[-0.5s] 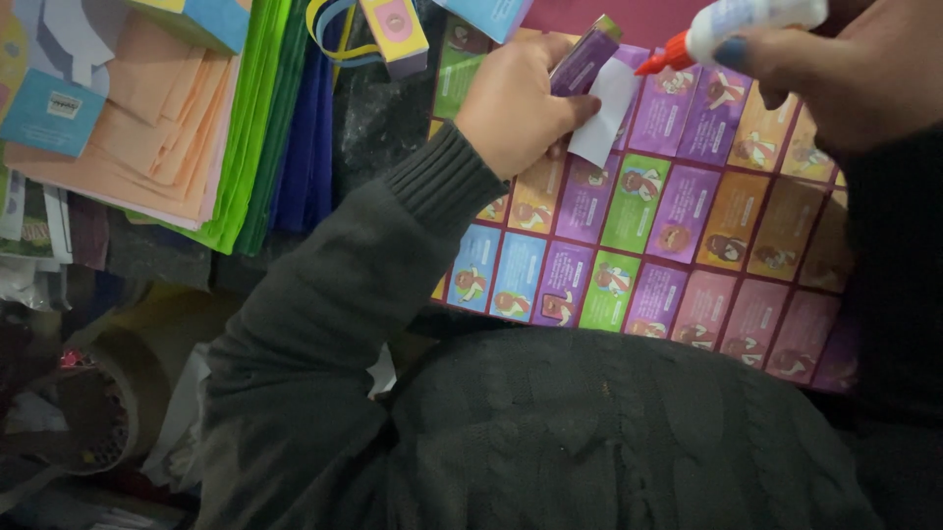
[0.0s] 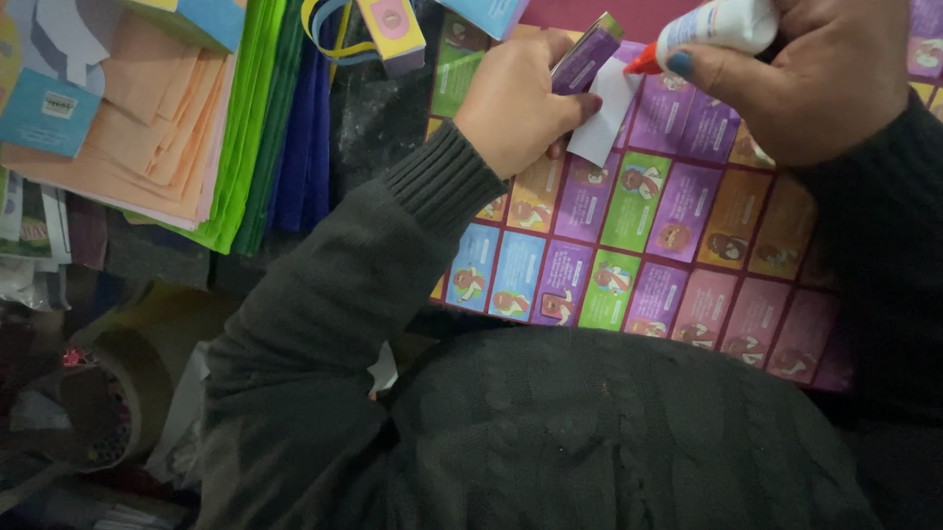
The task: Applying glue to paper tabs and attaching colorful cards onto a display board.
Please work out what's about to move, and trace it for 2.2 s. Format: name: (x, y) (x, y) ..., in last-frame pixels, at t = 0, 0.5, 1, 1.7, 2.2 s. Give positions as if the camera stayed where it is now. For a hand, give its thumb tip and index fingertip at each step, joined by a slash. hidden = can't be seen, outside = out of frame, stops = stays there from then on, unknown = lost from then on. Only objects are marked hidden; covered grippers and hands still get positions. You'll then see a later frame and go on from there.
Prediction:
right hand: (684, 58)/(692, 42) (684, 56)/(689, 50) (692, 63)/(693, 58) (678, 78)/(683, 52) (681, 86)/(689, 59)

